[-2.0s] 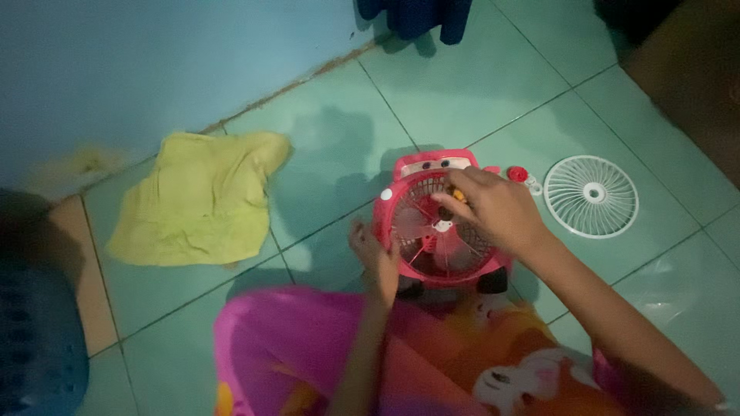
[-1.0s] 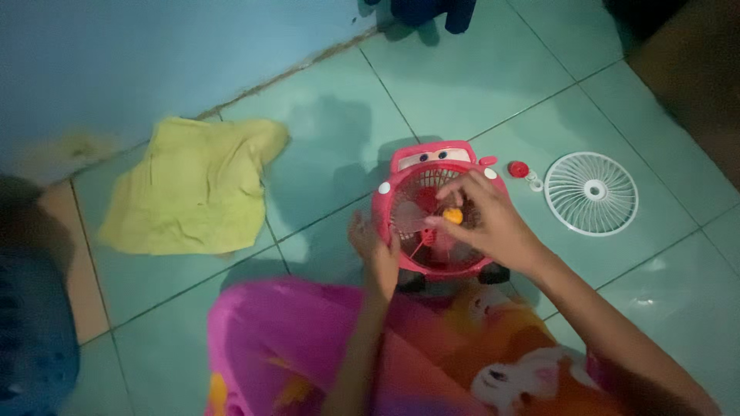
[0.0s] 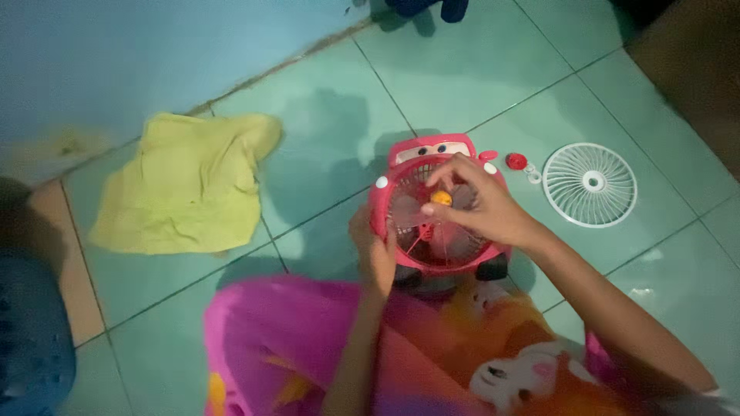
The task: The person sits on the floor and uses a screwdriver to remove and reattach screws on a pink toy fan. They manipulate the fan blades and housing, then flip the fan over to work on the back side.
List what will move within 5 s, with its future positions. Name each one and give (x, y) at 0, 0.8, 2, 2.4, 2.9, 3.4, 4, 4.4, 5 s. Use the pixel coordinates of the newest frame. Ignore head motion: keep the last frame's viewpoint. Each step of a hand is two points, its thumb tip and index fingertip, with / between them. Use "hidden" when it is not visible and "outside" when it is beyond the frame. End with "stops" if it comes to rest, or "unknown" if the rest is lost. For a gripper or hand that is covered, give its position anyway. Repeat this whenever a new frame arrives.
orange and black screwdriver: (439, 201) (451, 186) (449, 199) (453, 199) (441, 190) (447, 202) (453, 188) (455, 195) (456, 196)
right hand: (430, 212)/(434, 191) (466, 189)/(446, 177) (451, 209)/(443, 196) (437, 208)/(452, 188) (453, 203)/(433, 181) (434, 214)/(430, 197) (462, 199)/(447, 181) (441, 205)/(436, 197) (465, 200)/(448, 197)

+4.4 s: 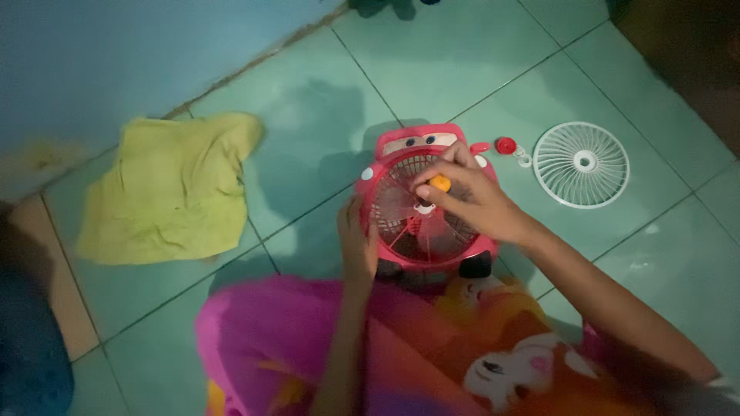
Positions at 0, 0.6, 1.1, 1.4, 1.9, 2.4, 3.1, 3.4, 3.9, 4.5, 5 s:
left hand: (373, 218)/(360, 196) (376, 222)/(348, 201) (375, 221)/(346, 204) (374, 218)/(356, 202) (375, 220)/(361, 202) (376, 219)/(352, 200) (376, 220)/(357, 201) (382, 216)/(370, 197) (440, 211)/(439, 160) (434, 199)/(436, 161) (433, 196)/(435, 163)
right hand: (424, 197)/(418, 190) (448, 191)/(430, 189) (426, 204)/(435, 185) (427, 206)/(435, 182) (448, 173)/(431, 170) (427, 186)/(427, 175) (439, 182)/(440, 181) (418, 189)/(424, 186) (434, 184)/(447, 168) (482, 205)/(516, 159) (469, 232)/(500, 190)

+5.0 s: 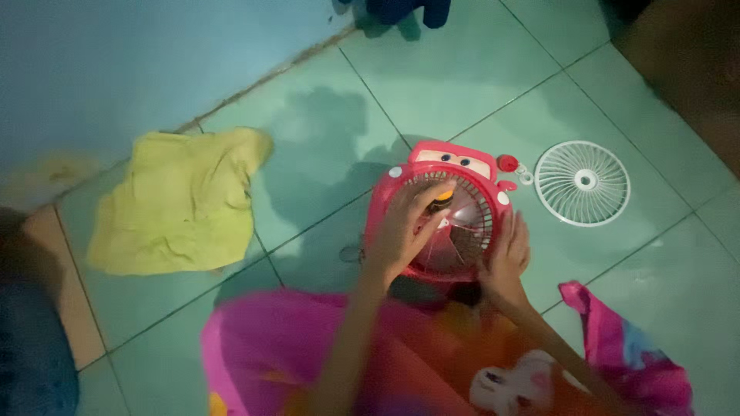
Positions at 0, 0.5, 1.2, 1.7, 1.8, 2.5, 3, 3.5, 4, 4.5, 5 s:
orange and black screwdriver: (442, 199) (448, 201) (443, 199) (448, 199) (461, 195) (459, 186) (450, 194) (448, 206) (443, 198) (439, 190) hidden
left hand: (447, 213)/(450, 181) (453, 218)/(455, 183) (450, 216)/(450, 181) (470, 198)/(461, 184) (465, 196)/(473, 181) (453, 179)/(472, 169) (466, 198)/(466, 186) (451, 190)/(456, 202) (455, 185)/(456, 189) (468, 181)/(457, 172) (463, 172)/(465, 187)
right hand: (478, 248)/(509, 208) (438, 234)/(441, 213) (445, 232)/(448, 218) (443, 237)/(445, 206) (444, 239)/(445, 205) (441, 235)/(442, 215) (441, 235)/(444, 218) (440, 235)/(445, 219) (441, 231)/(445, 215) (440, 235)/(445, 220) (445, 236)/(445, 209)

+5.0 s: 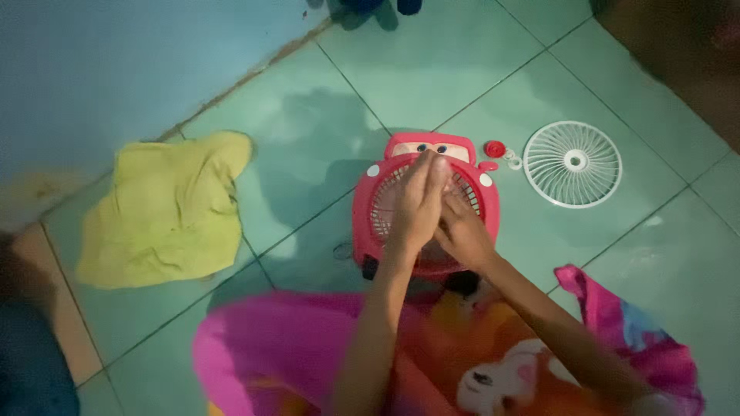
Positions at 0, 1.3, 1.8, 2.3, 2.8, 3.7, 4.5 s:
orange and black screwdriver: hidden (419, 186) (436, 178) (442, 182) (426, 192) (439, 198) (429, 187)
left hand: (440, 162)/(445, 176) (444, 190)/(435, 165) (418, 187)/(417, 161) (427, 202)/(414, 165) (437, 211)/(424, 181) (430, 216)/(424, 190) (422, 218)/(429, 207)
right hand: (431, 227)/(429, 200) (430, 218)/(437, 177) (430, 202)/(427, 158) (445, 199)/(430, 174) (413, 201)/(427, 175) (421, 197)/(422, 203) (439, 201)/(410, 171)

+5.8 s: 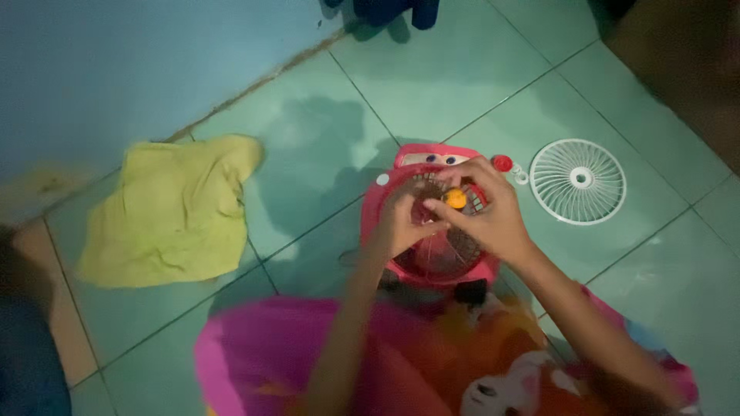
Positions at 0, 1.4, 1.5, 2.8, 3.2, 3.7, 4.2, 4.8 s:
orange and black screwdriver: (453, 201) (436, 204) (434, 201) (438, 201) (449, 215) (442, 200) (446, 214) (446, 209)
left hand: (447, 223)/(435, 185) (438, 223)/(430, 190) (439, 223)/(433, 183) (433, 226)/(435, 202) (444, 221)/(435, 205) (427, 226)/(424, 209) (443, 209)/(427, 189) (439, 228)/(427, 209)
right hand: (431, 208)/(442, 180) (420, 220)/(420, 196) (428, 216)/(430, 188) (436, 215)/(434, 185) (424, 226)/(428, 199) (441, 216)/(439, 187) (426, 220)/(440, 187) (456, 198)/(431, 189)

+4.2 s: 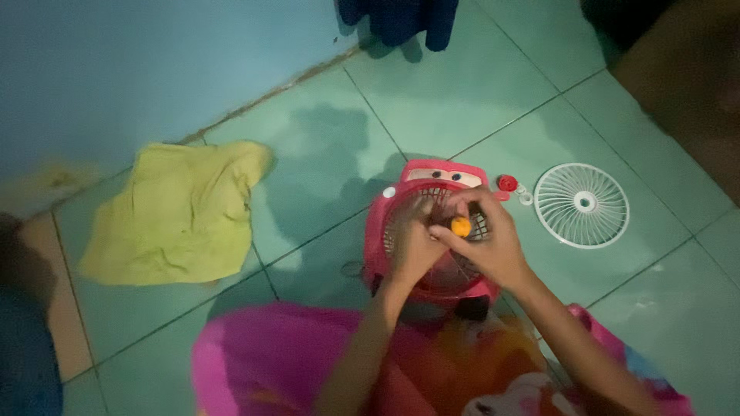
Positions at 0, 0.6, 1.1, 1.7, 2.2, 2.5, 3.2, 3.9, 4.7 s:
orange and black screwdriver: (457, 228) (457, 222) (468, 241) (441, 231) (453, 227) (458, 236) (451, 210) (453, 215) (427, 209)
left hand: (452, 224)/(438, 203) (448, 241)/(437, 222) (454, 227)/(434, 200) (447, 237)/(442, 218) (456, 230)/(458, 222) (455, 238)/(454, 227) (450, 233)/(443, 215) (445, 237)/(431, 213) (433, 227)/(438, 210)
right hand: (437, 233)/(452, 201) (468, 213)/(443, 203) (438, 236)/(461, 227) (435, 242)/(455, 230) (434, 230)/(462, 214) (435, 242)/(456, 210) (453, 224)/(438, 197) (459, 224)/(450, 195) (445, 259)/(451, 220)

